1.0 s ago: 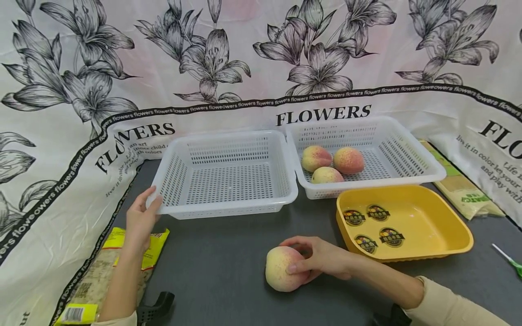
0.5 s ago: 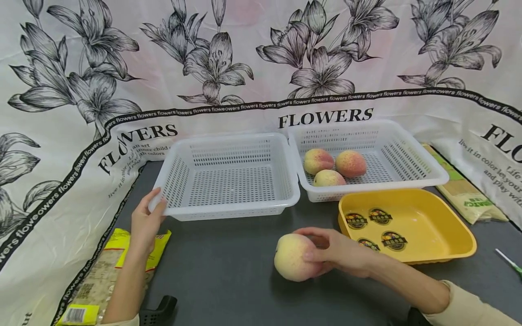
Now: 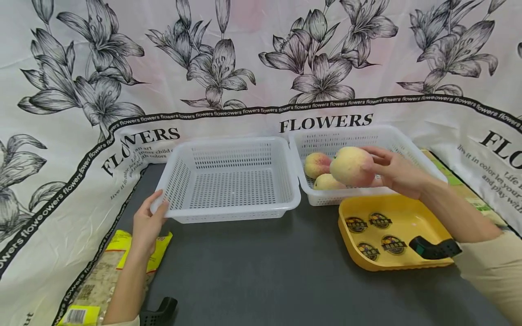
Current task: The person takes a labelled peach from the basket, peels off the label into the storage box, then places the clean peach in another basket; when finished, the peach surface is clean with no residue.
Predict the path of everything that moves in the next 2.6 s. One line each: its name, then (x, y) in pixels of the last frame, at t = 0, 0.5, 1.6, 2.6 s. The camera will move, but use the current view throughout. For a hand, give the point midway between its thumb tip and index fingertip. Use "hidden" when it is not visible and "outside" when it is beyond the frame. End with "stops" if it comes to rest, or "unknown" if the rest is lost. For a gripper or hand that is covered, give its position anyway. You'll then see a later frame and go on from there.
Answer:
large yellow-pink peach: (353, 168) (365, 172) (359, 175) (358, 180)
right hand: (359, 158) (371, 161) (363, 164) (361, 168)

